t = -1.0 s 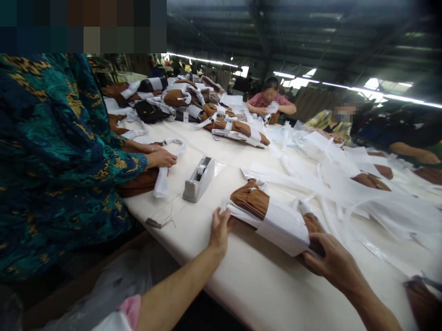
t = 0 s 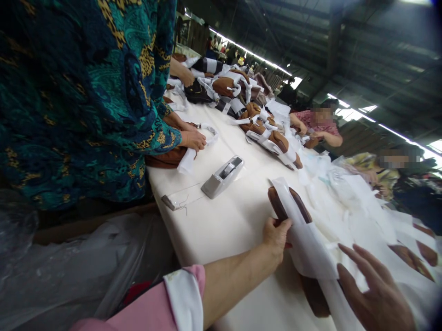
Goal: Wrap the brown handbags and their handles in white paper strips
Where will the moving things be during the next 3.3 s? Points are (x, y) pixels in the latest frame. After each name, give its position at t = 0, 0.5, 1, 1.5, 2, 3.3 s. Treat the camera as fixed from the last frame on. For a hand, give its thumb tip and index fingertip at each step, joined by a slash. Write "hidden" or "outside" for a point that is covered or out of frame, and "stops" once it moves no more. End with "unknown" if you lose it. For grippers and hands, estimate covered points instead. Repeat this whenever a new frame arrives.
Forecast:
brown handbag with white paper band: (301, 241) (300, 236) (301, 244) (306, 248) (299, 259) (302, 275)
left hand: (292, 221)/(285, 224) (291, 218)/(284, 222) (294, 219)/(289, 221) (299, 228)/(290, 225) (286, 238)/(282, 235) (265, 268)/(266, 260)
right hand: (340, 270)/(340, 251) (319, 264)/(313, 246) (334, 281)/(344, 268) (320, 295)/(329, 287) (320, 302)/(326, 292) (266, 255)/(264, 255)

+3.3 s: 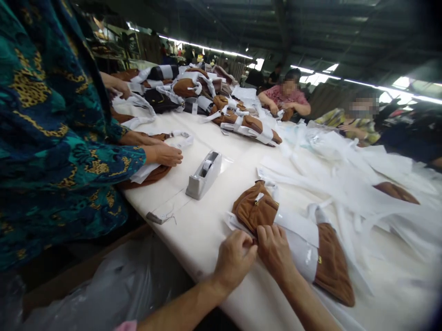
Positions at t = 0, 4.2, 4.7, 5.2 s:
brown handbag with white paper band: (294, 241) hidden (311, 205) (313, 207)

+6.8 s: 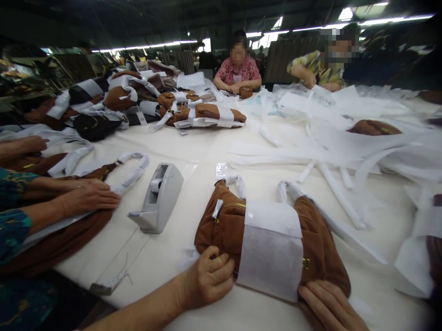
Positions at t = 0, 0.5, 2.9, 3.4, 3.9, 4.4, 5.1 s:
brown handbag with white paper band: (272, 248) (273, 243) (267, 236) (261, 220) (262, 225) (266, 228) (270, 252)
left hand: (232, 276)/(230, 281) (234, 269)/(236, 273) (292, 292)/(299, 246) (278, 259)/(286, 253) (274, 275)/(282, 265) (269, 270)/(271, 264) (272, 274)/(282, 258)
right hand: (312, 314)/(300, 294) (321, 322)/(298, 294) (312, 240)/(300, 217) (270, 220)/(256, 201) (263, 226)/(251, 207) (248, 236)/(240, 210) (316, 309)/(309, 286)

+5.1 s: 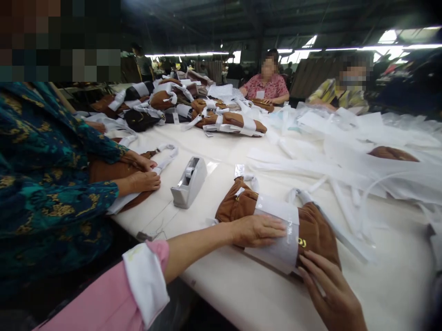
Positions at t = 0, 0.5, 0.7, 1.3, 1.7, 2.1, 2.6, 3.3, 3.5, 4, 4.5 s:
brown handbag with white paper band: (276, 230) (276, 233) (277, 230) (278, 233) (275, 227) (275, 227) (272, 225) (275, 220) (274, 223) (274, 227) (274, 230)
left hand: (276, 242)/(285, 235) (243, 243)/(244, 237) (243, 237)/(243, 238) (237, 250)/(240, 250) (237, 252)/(240, 250) (244, 244)/(244, 242) (265, 233)/(264, 207) (263, 247)/(266, 215) (261, 249)/(261, 213) (262, 252)/(264, 216) (264, 240)/(266, 212)
right hand: (305, 273)/(302, 255) (303, 282)/(298, 267) (310, 284)/(296, 268) (317, 298)/(297, 279) (264, 245)/(262, 219) (250, 239)/(252, 210) (288, 238)/(292, 214) (277, 214)/(282, 192) (261, 202)/(259, 198) (258, 194)/(258, 199) (334, 244)/(334, 249)

